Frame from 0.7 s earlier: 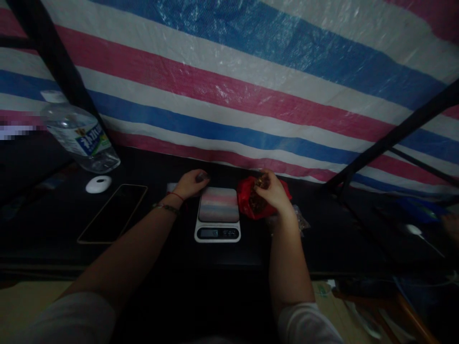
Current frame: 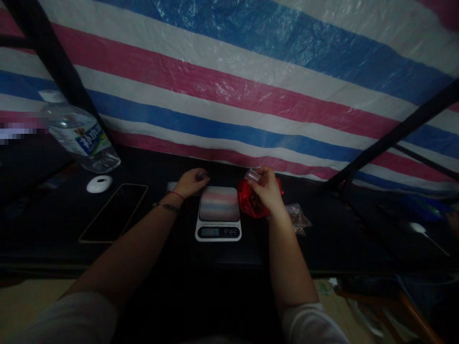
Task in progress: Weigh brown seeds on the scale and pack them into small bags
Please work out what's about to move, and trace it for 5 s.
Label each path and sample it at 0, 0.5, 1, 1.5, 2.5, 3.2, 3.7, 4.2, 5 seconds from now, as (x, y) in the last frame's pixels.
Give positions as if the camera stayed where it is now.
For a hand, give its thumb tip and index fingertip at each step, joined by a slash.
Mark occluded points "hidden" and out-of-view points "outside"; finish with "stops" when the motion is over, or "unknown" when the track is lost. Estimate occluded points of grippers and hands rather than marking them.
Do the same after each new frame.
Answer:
small clear plastic cup: (253, 176) (231, 188) (223, 198) (222, 197) (222, 197) (222, 197) (222, 197) (222, 197) (237, 182)
left hand: (209, 179)/(208, 176) (210, 179)/(208, 176) (210, 179)/(209, 176) (210, 179)/(208, 176) (210, 179)/(208, 176) (209, 179)/(209, 176) (208, 179)/(208, 176) (209, 179)/(208, 176) (202, 173)/(199, 172)
right hand: (250, 180)/(254, 167) (228, 193)/(226, 176) (220, 202)/(219, 184) (241, 181)/(238, 178) (228, 192)/(231, 183) (238, 221)/(247, 225) (235, 234)/(244, 237) (235, 225)/(249, 231) (232, 186)/(233, 174)

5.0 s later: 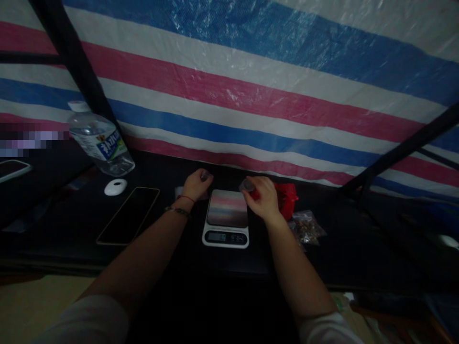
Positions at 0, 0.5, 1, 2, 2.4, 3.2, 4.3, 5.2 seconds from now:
small clear plastic cup: (247, 186) (259, 184) (250, 187) (230, 204) stops
small clear plastic cup: (204, 176) (204, 175) (207, 174) (209, 174) (210, 176) (209, 177) (213, 182) (213, 179)
left hand: (212, 177)/(209, 175) (212, 176)/(209, 175) (215, 176)/(210, 172) (216, 179)/(212, 168) (218, 181)/(214, 174) (218, 180)/(215, 176) (222, 186)/(218, 184) (221, 182)/(218, 179)
right hand: (243, 191)/(243, 179) (257, 187)/(260, 175) (246, 191)/(250, 183) (254, 185)/(252, 183) (260, 203)/(262, 194) (264, 199)/(260, 191) (269, 196)/(264, 191) (266, 197)/(261, 194)

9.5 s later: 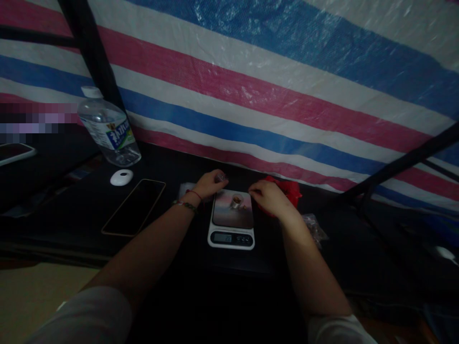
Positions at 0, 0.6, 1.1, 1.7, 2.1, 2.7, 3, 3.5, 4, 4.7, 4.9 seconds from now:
right hand: (249, 194)/(245, 194) (241, 211)/(237, 209) (240, 195)/(238, 194) (271, 201)/(270, 197) (267, 203)/(264, 198) (274, 196)/(270, 192) (251, 195)/(243, 191) (237, 198)/(230, 197) (237, 196)/(230, 200) (269, 200)/(266, 195) (270, 200)/(265, 196)

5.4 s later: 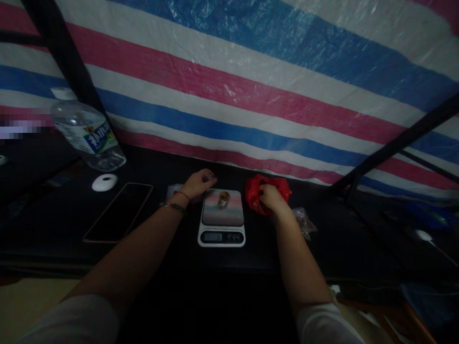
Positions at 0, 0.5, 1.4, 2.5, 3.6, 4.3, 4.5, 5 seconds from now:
small clear plastic cup: (224, 199) (224, 199) (224, 199) (224, 199) (224, 199) (224, 199) (225, 200) (235, 187)
small clear plastic cup: (208, 177) (208, 177) (208, 176) (208, 176) (208, 177) (209, 176) (210, 178) (215, 183)
left hand: (216, 180)/(214, 178) (216, 180)/(214, 178) (216, 180)/(214, 178) (216, 180)/(214, 179) (216, 180)/(214, 178) (218, 183)/(214, 175) (218, 184)/(214, 179) (222, 192)/(220, 180)
right hand: (261, 196)/(255, 194) (259, 200)/(254, 197) (246, 188)/(241, 186) (220, 202)/(215, 199) (231, 203)/(231, 181) (244, 188)/(234, 182) (229, 202)/(228, 187) (233, 193)/(234, 180)

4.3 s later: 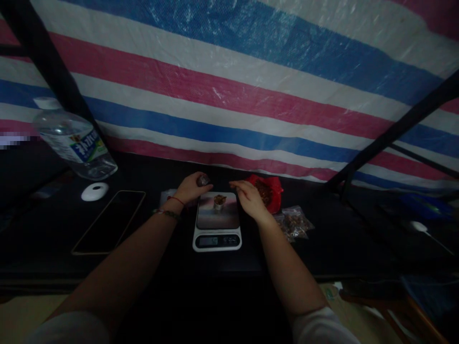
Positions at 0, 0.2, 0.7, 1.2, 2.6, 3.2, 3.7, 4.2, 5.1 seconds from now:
small clear plastic cup: (219, 203) (219, 202) (229, 189) (229, 190) (231, 191) (221, 203) stops
small clear plastic cup: (203, 180) (204, 181) (209, 186) (216, 190) (199, 179) (190, 183) (198, 184) (198, 184) (248, 169)
left hand: (212, 186)/(208, 178) (212, 187)/(208, 182) (216, 195)/(214, 182) (226, 199)/(220, 187) (210, 182)/(205, 176) (185, 163)/(196, 169) (200, 172)/(202, 172) (202, 174)/(204, 174) (252, 181)/(247, 178)
right hand: (238, 189)/(228, 184) (223, 205)/(222, 190) (227, 195)/(228, 182) (225, 196)/(227, 185) (230, 198)/(225, 180) (248, 184)/(243, 178) (254, 191)/(257, 183) (256, 186)/(255, 181) (282, 186)/(284, 185)

